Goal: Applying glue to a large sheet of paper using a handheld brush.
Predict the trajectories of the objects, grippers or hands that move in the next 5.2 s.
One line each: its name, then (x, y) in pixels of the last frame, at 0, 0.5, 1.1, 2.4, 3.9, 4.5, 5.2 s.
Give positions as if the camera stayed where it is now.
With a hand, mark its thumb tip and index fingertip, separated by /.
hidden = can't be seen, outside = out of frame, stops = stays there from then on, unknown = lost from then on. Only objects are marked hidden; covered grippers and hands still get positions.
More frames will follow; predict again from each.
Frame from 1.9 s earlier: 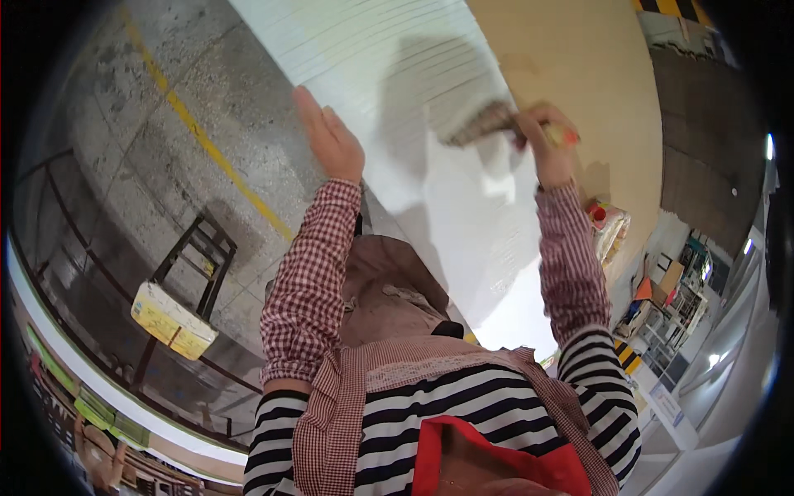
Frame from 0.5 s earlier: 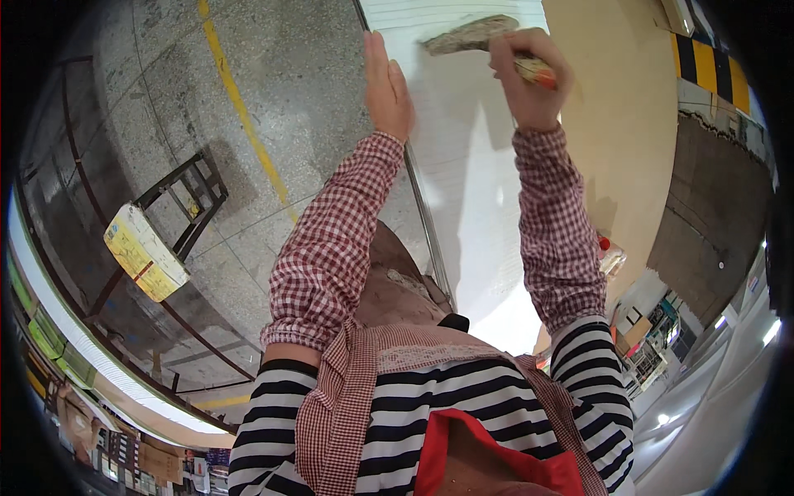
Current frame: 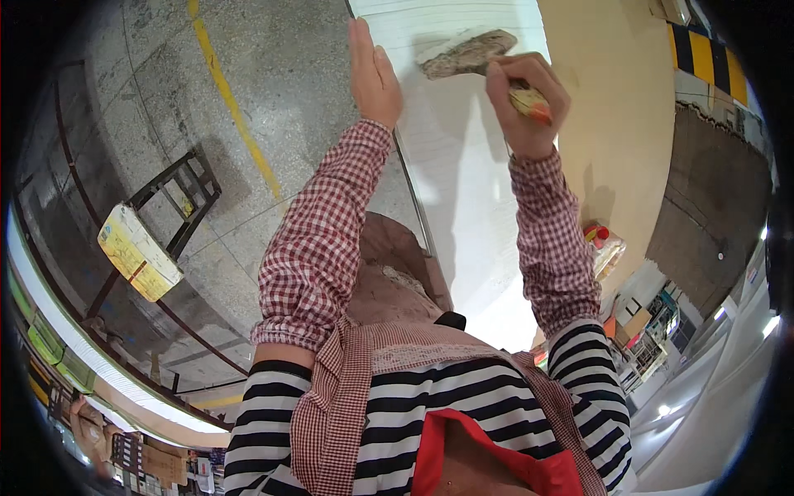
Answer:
wide glue brush: (484, 60) (502, 112) (503, 154) (509, 270) (491, 117) (523, 74) (539, 146)
left hand: (379, 50)/(362, 21) (369, 53)/(347, 27) (413, 142)/(392, 109) (407, 138)/(385, 105) (386, 75)/(367, 45) (379, 76)/(359, 48) unknown
right hand: (496, 81)/(504, 86) (515, 128)/(522, 133) (510, 168)/(516, 174) (513, 282)/(518, 285) (499, 131)/(507, 136) (530, 77)/(534, 83) (555, 145)/(555, 157)

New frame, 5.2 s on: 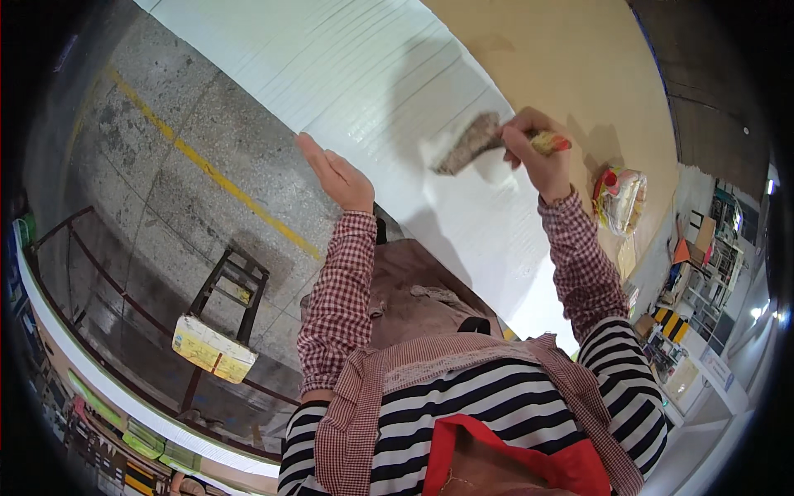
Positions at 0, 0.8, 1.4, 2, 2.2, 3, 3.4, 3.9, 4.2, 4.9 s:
wide glue brush: (486, 139) (473, 98) (445, 50) (487, 111) (518, 170) (521, 169) (531, 174) (588, 200) (562, 166) (519, 216)
right hand: (500, 130)/(507, 140) (495, 83)/(498, 92) (472, 40)/(475, 50) (507, 103)/(509, 111) (537, 158)/(536, 164) (542, 164)/(540, 170) (554, 169)/(551, 174) (628, 215)/(618, 206) (615, 171)/(593, 162) (520, 206)/(525, 203)

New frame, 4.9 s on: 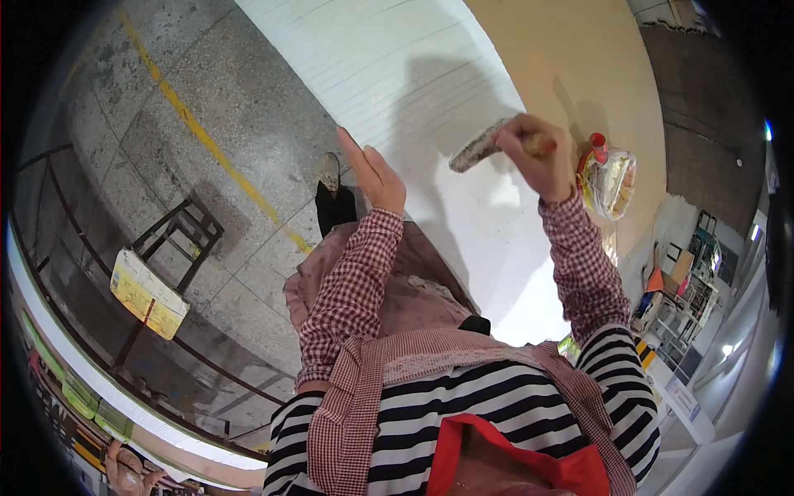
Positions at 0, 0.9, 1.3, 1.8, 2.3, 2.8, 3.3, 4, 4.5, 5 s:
wide glue brush: (493, 141) (484, 128) (453, 17) (513, 134) (527, 187) (531, 190) (539, 228) (502, 230) (499, 234) (513, 259)
left hand: (368, 147)/(339, 131) (368, 149)/(335, 131) (372, 147)/(340, 131) (370, 146)/(339, 130) (364, 145)/(331, 129) (360, 154)/(327, 138) (394, 190)/(363, 170) (401, 189)/(376, 165) (399, 187)/(374, 164) (397, 196)/(368, 175)
right hand: (495, 127)/(501, 128) (497, 130)/(499, 134) (475, 11)/(473, 21) (545, 135)/(537, 140) (551, 184)/(545, 189) (558, 186)/(550, 188) (556, 217)/(551, 220) (512, 234)/(515, 238) (505, 239)/(510, 243) (524, 262)/(526, 267)

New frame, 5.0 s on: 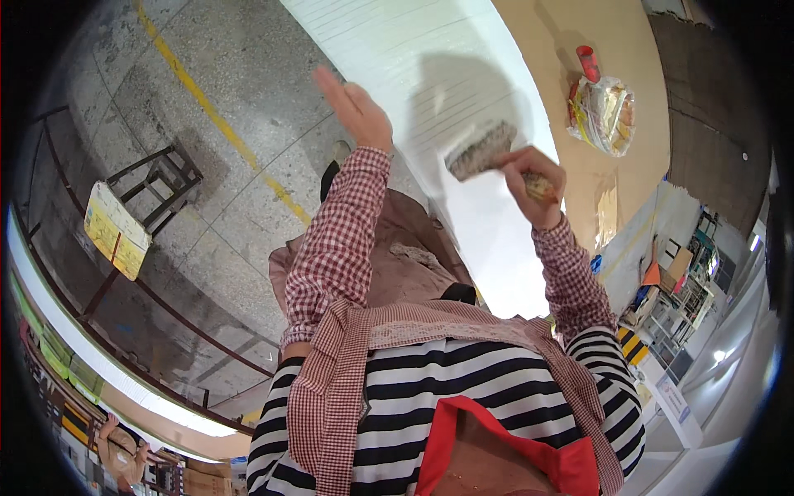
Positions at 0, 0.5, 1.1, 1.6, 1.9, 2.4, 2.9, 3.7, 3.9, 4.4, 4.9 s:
wide glue brush: (491, 155) (501, 180) (499, 109) (465, 70) (434, 54) (471, 74) outside (532, 205) (561, 177) (525, 85) (532, 105)
left hand: (356, 85)/(328, 68) (385, 116)/(359, 96) (363, 103)/(332, 86) (351, 65)/(324, 48) (349, 68)/(325, 49) unknown
right hand: (505, 160)/(509, 166) (509, 186)/(515, 191) (513, 110)/(516, 115) (476, 70)/(481, 72) (447, 61)/(452, 63) (484, 74)/(487, 78) outside (559, 204)/(550, 201) (595, 200)/(584, 184) (547, 82)/(539, 84) (557, 106)/(549, 112)

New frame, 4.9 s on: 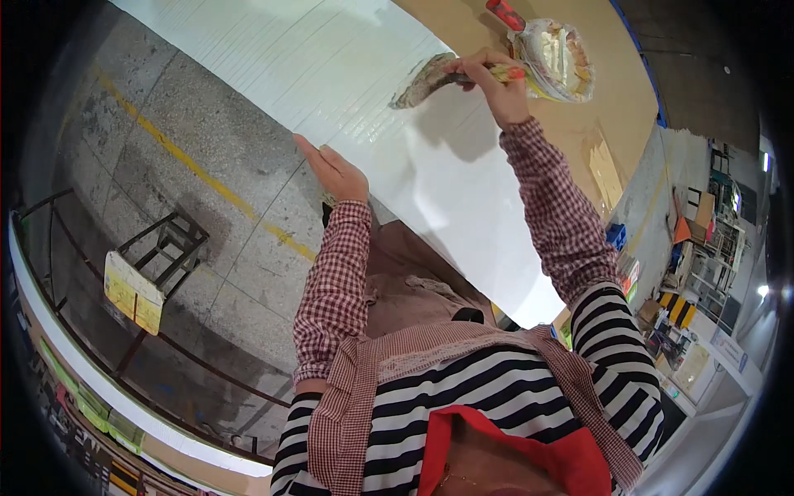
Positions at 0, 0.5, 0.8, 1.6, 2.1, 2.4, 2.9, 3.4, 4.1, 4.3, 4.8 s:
wide glue brush: (443, 76) (453, 87) (483, 135) (401, 110) (431, 137) (455, 168) (455, 169) (458, 171) (454, 148) (502, 215) (627, 81)
right hand: (468, 66)/(464, 75) (478, 77)/(475, 83) (493, 118)/(491, 126) (414, 111)/(418, 106) (446, 147)/(449, 142) (473, 181)/(477, 178) (469, 183)/(474, 182) (470, 192)/(475, 191) (462, 149)/(467, 146) (511, 206)/(515, 207) (650, 85)/(643, 81)

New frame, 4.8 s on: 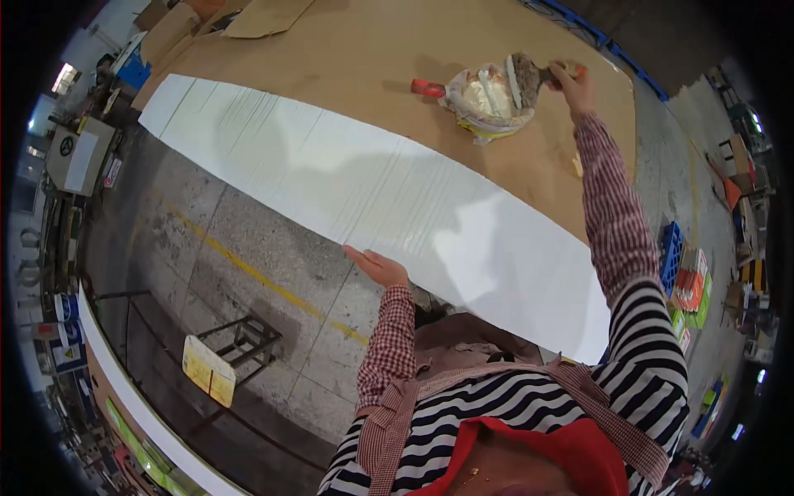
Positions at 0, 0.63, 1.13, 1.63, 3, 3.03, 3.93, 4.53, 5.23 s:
wide glue brush: (536, 77) (523, 85) (524, 77) hidden (464, 210) (471, 216) (504, 258) (477, 224) (442, 191)
left hand: (365, 251)/(346, 248) (367, 255)/(347, 252) (368, 252)/(348, 249) (372, 266)/(352, 267) (420, 271)/(395, 267) (420, 271)/(395, 267) (417, 274)/(393, 267) (419, 273)/(395, 268) (372, 251)/(350, 249)
right hand: (552, 64)/(549, 65) (516, 69)/(531, 75) (537, 58)/(537, 61) (570, 85)/(564, 91) (479, 207)/(480, 202) (486, 215)/(489, 211) (513, 259)/(517, 257) (486, 217)/(489, 216) (449, 182)/(453, 184)

